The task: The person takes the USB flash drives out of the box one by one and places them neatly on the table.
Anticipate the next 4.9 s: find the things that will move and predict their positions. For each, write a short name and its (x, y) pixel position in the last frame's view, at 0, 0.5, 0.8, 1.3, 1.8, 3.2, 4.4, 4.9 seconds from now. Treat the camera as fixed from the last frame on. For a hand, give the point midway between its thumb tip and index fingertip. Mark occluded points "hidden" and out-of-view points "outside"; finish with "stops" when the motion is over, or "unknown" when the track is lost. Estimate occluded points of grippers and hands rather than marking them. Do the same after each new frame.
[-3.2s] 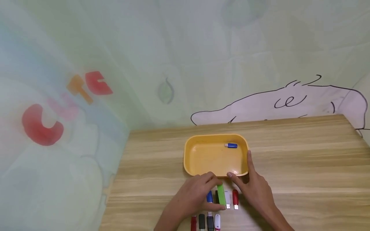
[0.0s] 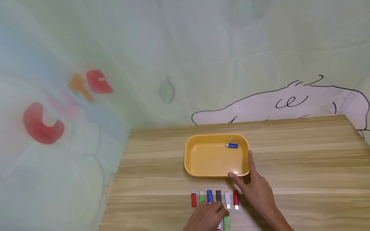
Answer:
left hand: (222, 224) (222, 224) (222, 223) (223, 223) (219, 213) (211, 173) (215, 159) (217, 154)

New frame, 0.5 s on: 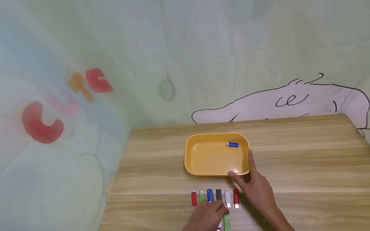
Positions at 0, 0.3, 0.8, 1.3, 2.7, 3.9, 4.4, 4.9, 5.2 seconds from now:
left hand: (223, 223) (222, 222) (223, 221) (219, 212) (211, 172) (215, 158) (217, 153) (217, 151) (220, 150)

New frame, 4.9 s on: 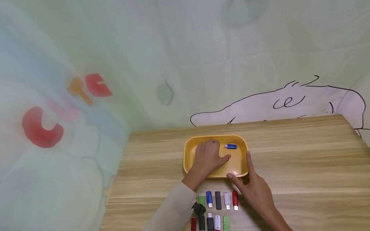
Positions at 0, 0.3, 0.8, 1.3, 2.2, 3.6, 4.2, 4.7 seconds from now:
blue USB flash drive: (231, 146) (231, 146) (231, 146) (234, 147) (233, 153) (234, 154) (235, 152) (236, 157)
left hand: (216, 153) (218, 152) (223, 150) (226, 152) (225, 153) (227, 155) (228, 153) (229, 157)

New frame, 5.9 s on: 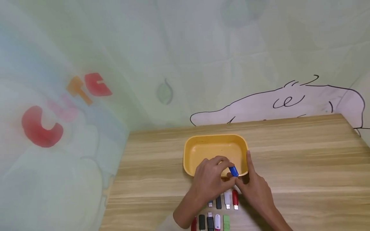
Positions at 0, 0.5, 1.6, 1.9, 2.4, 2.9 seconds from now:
blue USB flash drive: (233, 171) (234, 181) (238, 208) (238, 217) (239, 224) (238, 225)
left hand: (227, 170) (227, 181) (231, 208) (232, 217) (234, 227) (234, 230)

